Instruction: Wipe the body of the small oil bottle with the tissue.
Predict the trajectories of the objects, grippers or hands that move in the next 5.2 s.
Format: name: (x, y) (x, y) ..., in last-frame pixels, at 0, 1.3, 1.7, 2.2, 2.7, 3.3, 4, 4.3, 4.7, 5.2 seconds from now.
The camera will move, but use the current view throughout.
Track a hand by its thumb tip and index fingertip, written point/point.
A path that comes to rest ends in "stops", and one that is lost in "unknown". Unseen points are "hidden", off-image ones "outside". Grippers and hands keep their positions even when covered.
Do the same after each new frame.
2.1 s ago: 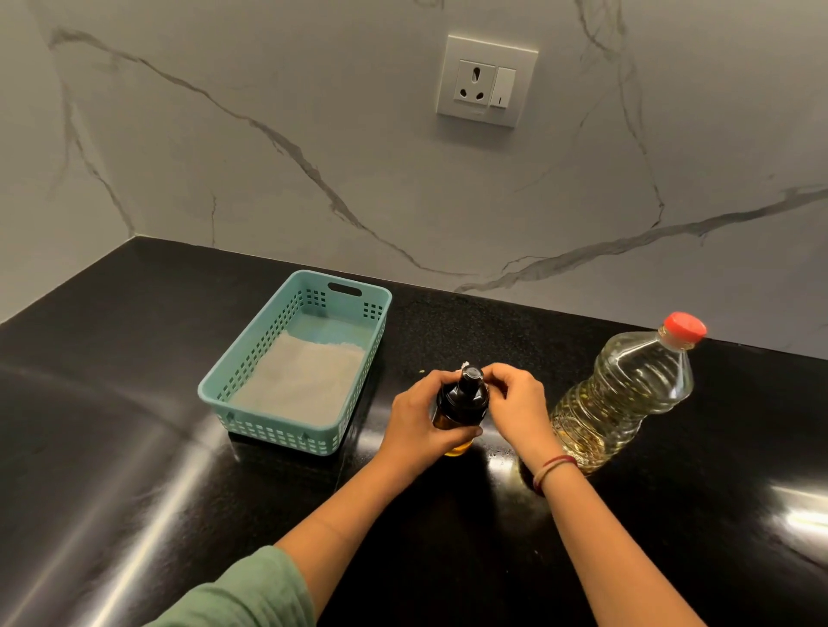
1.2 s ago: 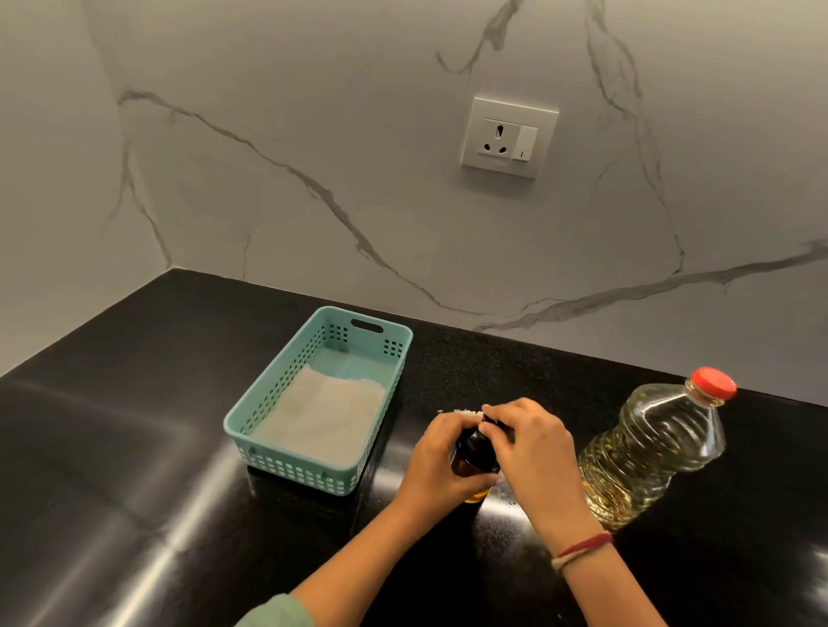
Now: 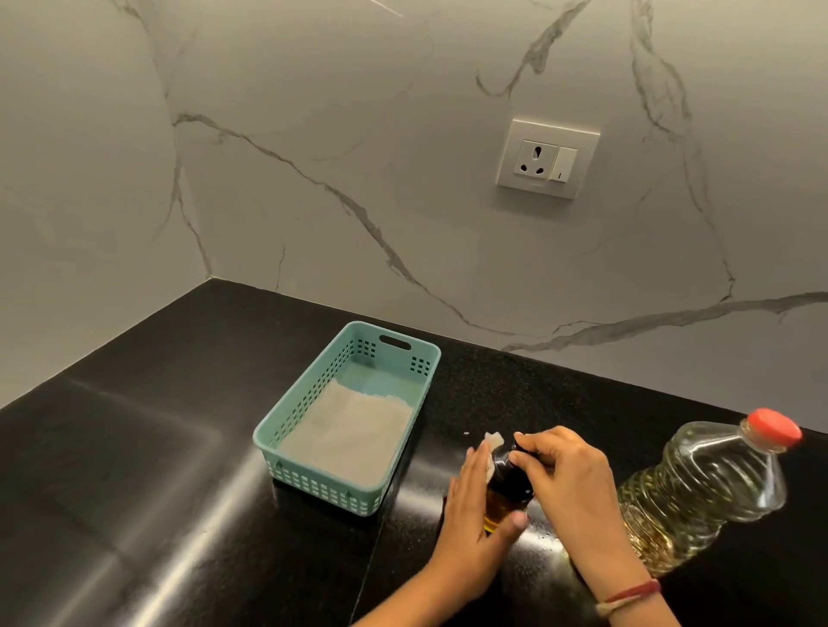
small crumpled white tissue: (493, 449) (487, 454) (512, 501) (514, 505) (508, 502) (551, 485) (534, 510) (542, 482) (542, 498) (545, 491)
left hand: (529, 508)/(492, 435) (483, 456)/(507, 443) (506, 503)/(500, 500) (506, 515)/(501, 512) (524, 536)/(489, 425) (524, 513)/(519, 442) (534, 487)/(517, 442) (527, 475)/(513, 438) stops
right hand: (513, 454)/(511, 436) (511, 450)/(513, 431) (511, 453)/(513, 433) (503, 510)/(509, 482) (499, 500)/(518, 492) (545, 486)/(541, 467) (531, 524)/(517, 481) (546, 489)/(560, 443) (542, 504)/(550, 469) (542, 492)/(541, 468)

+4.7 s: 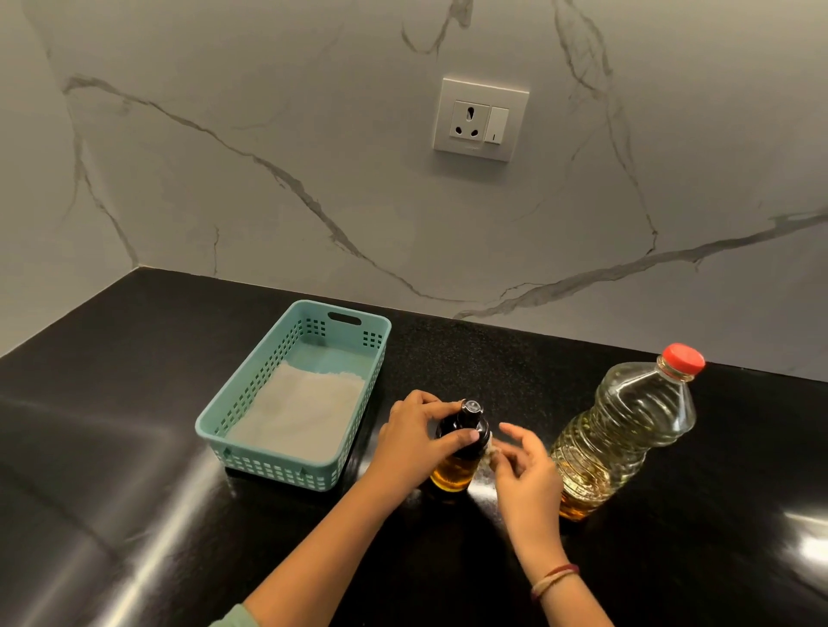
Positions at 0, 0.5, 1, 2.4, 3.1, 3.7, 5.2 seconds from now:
small crumpled white tissue: (493, 450) (496, 443) (495, 439) (484, 466) (488, 450) hidden (436, 424)
left hand: (477, 429)/(464, 397) (477, 430)/(468, 396) (478, 429)/(468, 397) (478, 426)/(466, 399) (483, 429)/(468, 399) (479, 428)/(447, 397) (474, 430)/(423, 375)
right hand: (494, 456)/(499, 423) (494, 445)/(492, 423) (497, 439)/(480, 416) (485, 462)/(469, 445) (486, 444)/(463, 424) (491, 415)/(465, 412) (485, 386)/(444, 422)

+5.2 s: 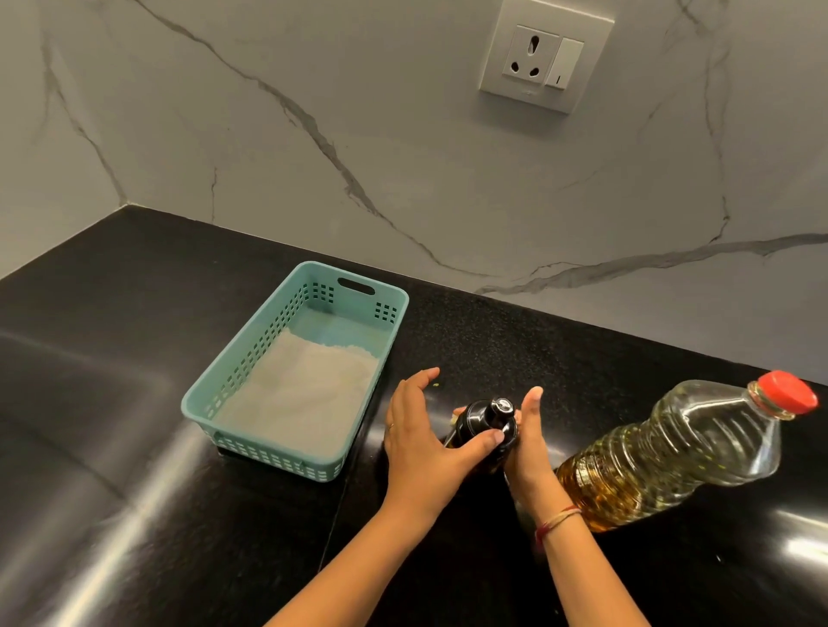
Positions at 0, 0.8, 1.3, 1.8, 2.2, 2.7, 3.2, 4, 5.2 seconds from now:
small crumpled white tissue: (454, 420) (451, 419) (450, 424) (453, 421) (456, 418) (459, 415) (461, 412) (449, 432) (445, 457)
left hand: (503, 439)/(445, 367) (503, 438)/(444, 369) (501, 440)/(449, 380) (499, 441)/(481, 395) (494, 436)/(481, 408) (449, 413)/(466, 395) (452, 407)/(476, 395) (442, 425)/(463, 414) (442, 449)/(458, 436)
right hand: (518, 389)/(459, 414) (521, 377)/(458, 412) (516, 390)/(458, 426) (519, 375)/(460, 409) (482, 423)/(484, 387) (477, 434)/(479, 408) (476, 429)/(477, 404) (477, 429)/(479, 406) (476, 427)/(480, 412)

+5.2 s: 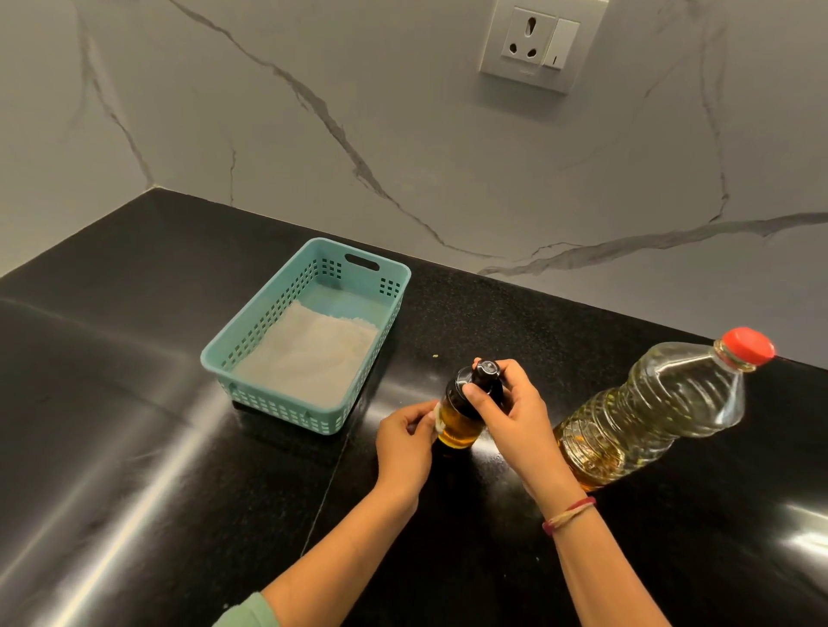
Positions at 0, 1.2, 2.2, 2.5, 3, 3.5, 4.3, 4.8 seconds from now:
small crumpled white tissue: (439, 418) (457, 411) (447, 407) (457, 412) (463, 428) (452, 422) (442, 436) (454, 433)
left hand: (437, 411)/(451, 398) (445, 413)/(450, 400) (442, 411)/(443, 403) (451, 418)/(452, 406) (484, 382)/(466, 335) (489, 395)/(489, 374) stops
right hand: (466, 386)/(471, 373) (466, 386)/(472, 375) (482, 432)/(506, 394) (460, 438)/(459, 408) (476, 448)/(469, 429) (459, 432)/(464, 432) (453, 456)/(455, 458) (467, 446)/(467, 446)

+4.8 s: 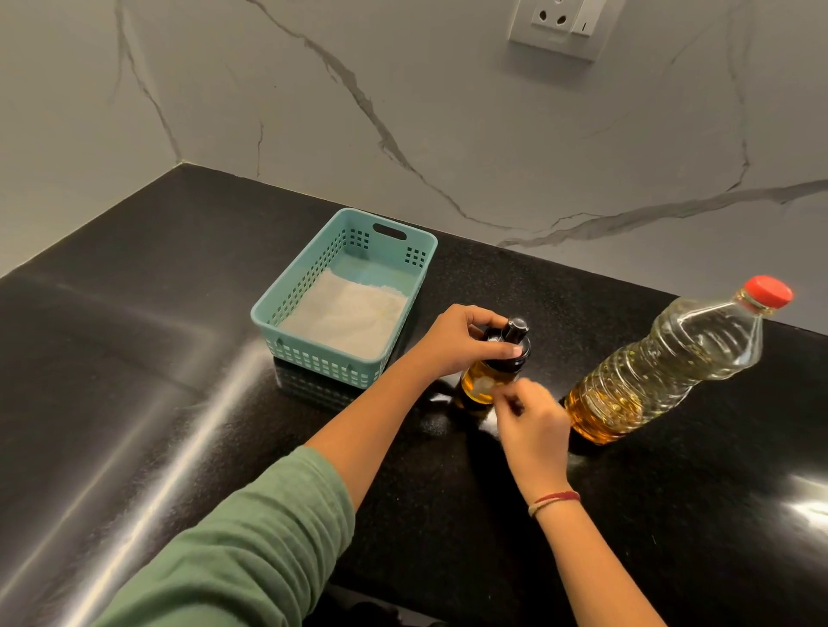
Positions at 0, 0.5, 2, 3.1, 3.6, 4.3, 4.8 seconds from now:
small crumpled white tissue: (484, 385) (494, 389) hidden hidden (507, 400) (512, 396) hidden
left hand: (516, 348)/(517, 328) (515, 348)/(516, 327) (515, 346)/(514, 325) (515, 346)/(514, 325) (515, 348)/(516, 325) (515, 348)/(511, 324) (514, 350)/(483, 300)
right hand: (496, 397)/(496, 397) (504, 394)/(506, 393) (509, 375)/(502, 349) (509, 365)/(498, 354) (509, 403)/(509, 388) (513, 394)/(511, 380) (506, 352)/(503, 343)

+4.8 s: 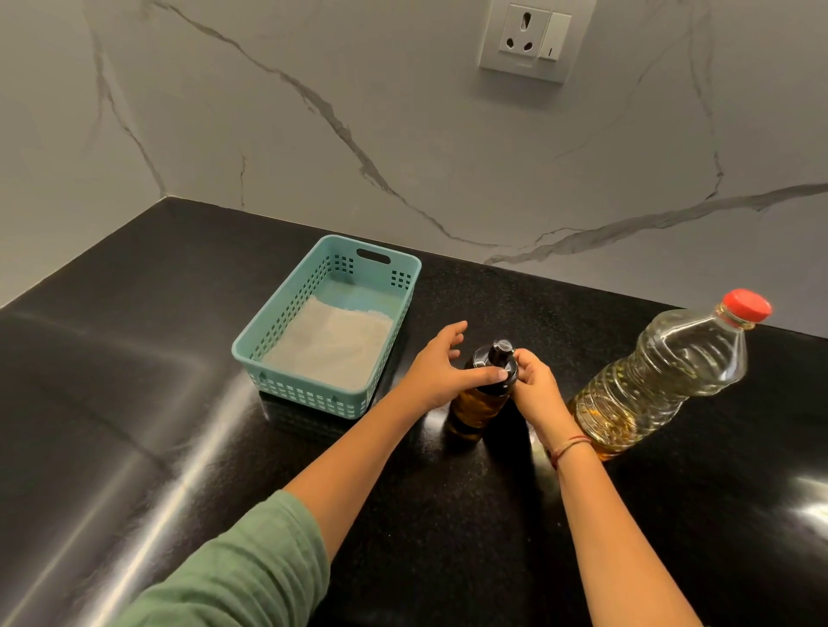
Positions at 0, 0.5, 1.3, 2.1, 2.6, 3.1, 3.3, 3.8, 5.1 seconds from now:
small crumpled white tissue: hidden hidden (454, 392) (456, 388) (454, 395) (481, 427) (498, 430) (503, 432) (510, 401)
left hand: (502, 372)/(469, 321) (507, 375)/(503, 382) (432, 412)/(456, 386) (430, 392)/(460, 383) (452, 400)/(461, 388) (481, 435)/(477, 430) (490, 425)/(488, 428) (454, 396)/(468, 373) (515, 371)/(514, 349)
right hand: (495, 372)/(491, 364) (528, 367)/(510, 343) (495, 357)/(487, 332) (495, 360)/(485, 335) (495, 359)/(484, 334) (493, 359)/(485, 336) (490, 360)/(482, 338) (525, 399)/(536, 377) (503, 396)/(489, 385)

